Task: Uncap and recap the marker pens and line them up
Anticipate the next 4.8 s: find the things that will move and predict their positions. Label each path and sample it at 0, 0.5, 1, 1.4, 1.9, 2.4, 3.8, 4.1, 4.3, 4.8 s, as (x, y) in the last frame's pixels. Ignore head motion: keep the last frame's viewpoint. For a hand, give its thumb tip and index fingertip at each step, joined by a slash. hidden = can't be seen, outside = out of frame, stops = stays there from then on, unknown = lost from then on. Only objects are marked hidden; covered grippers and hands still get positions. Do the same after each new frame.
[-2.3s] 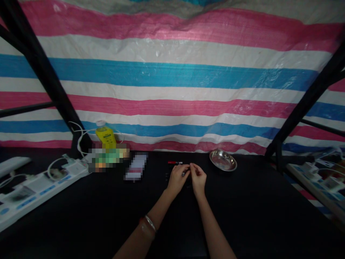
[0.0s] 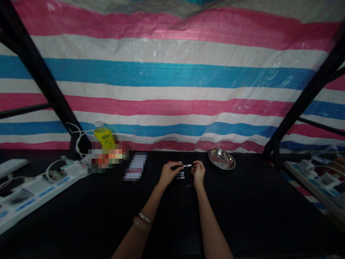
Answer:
black marker pen: (184, 166) (188, 168) (184, 165) (178, 161) (176, 164) (179, 170) (175, 168) stops
left hand: (183, 167)/(183, 165) (187, 172)/(189, 167) (183, 167)/(185, 163) (178, 163)/(180, 160) (174, 167)/(177, 164) (180, 169)/(179, 167) (195, 182)/(193, 181) (197, 184)/(195, 182) (199, 183)/(196, 183) (194, 175)/(194, 175)
right hand: (196, 163)/(195, 164) (198, 165)/(196, 163) (189, 163)/(188, 157) (191, 163)/(190, 157) (198, 166)/(195, 164) (191, 171)/(190, 168) (198, 175)/(197, 174) (199, 173)/(197, 173) (202, 169)/(201, 170) (197, 169)/(195, 169)

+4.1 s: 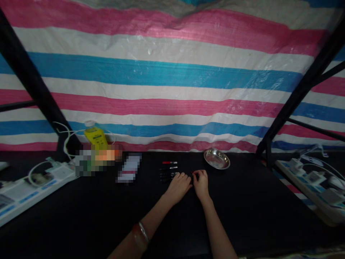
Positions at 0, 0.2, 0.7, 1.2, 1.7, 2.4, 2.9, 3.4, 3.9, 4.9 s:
left hand: (192, 185)/(191, 183) (194, 183)/(192, 183) (189, 175)/(189, 176) (183, 169)/(182, 171) (184, 170)/(185, 170) (186, 172)/(190, 171) (187, 174)/(189, 178) (185, 173)/(185, 180) (171, 164)/(173, 163) (163, 160)/(164, 162)
right hand: (195, 173)/(193, 174) (198, 170)/(196, 170) (192, 170)/(190, 170) (188, 174)/(186, 172) (187, 174)/(185, 172) (190, 172)/(189, 171) (191, 173)/(191, 173) (187, 175)/(186, 175) (189, 172)/(187, 168) (188, 161)/(188, 160)

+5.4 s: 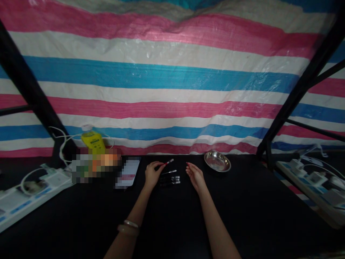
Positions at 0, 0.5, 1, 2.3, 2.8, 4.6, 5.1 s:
red marker pen: (167, 163) (176, 167) (179, 169) (173, 165) (166, 169) (175, 170) (174, 169)
left hand: (164, 165)/(164, 164) (175, 170)/(177, 167) (177, 172)/(178, 168) (170, 167)/(172, 163) (163, 169)/(164, 167) (177, 169)/(175, 169) (165, 163)/(168, 166)
right hand: (189, 165)/(189, 163) (188, 166)/(188, 165) (188, 165)/(189, 163) (184, 166)/(183, 165) (182, 170)/(181, 167) unknown

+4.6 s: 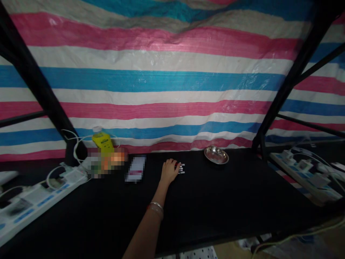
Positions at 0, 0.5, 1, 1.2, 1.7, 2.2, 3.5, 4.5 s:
left hand: (180, 163)/(179, 163) (169, 158)/(172, 162) (163, 156)/(167, 157) (164, 153)/(168, 155) (175, 147)/(176, 150) (176, 149)/(176, 152) (185, 169)/(179, 158) (177, 161)/(173, 152)

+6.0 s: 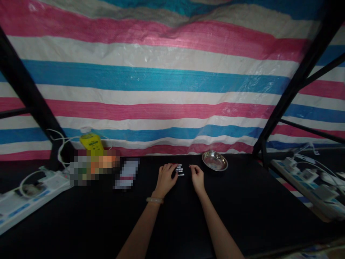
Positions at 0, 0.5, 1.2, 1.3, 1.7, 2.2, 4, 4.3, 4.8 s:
left hand: (176, 173)/(180, 166) (180, 172)/(183, 172) (186, 180)/(187, 180) (186, 181)/(187, 180) (185, 178)/(185, 176) (173, 170)/(175, 169) unknown

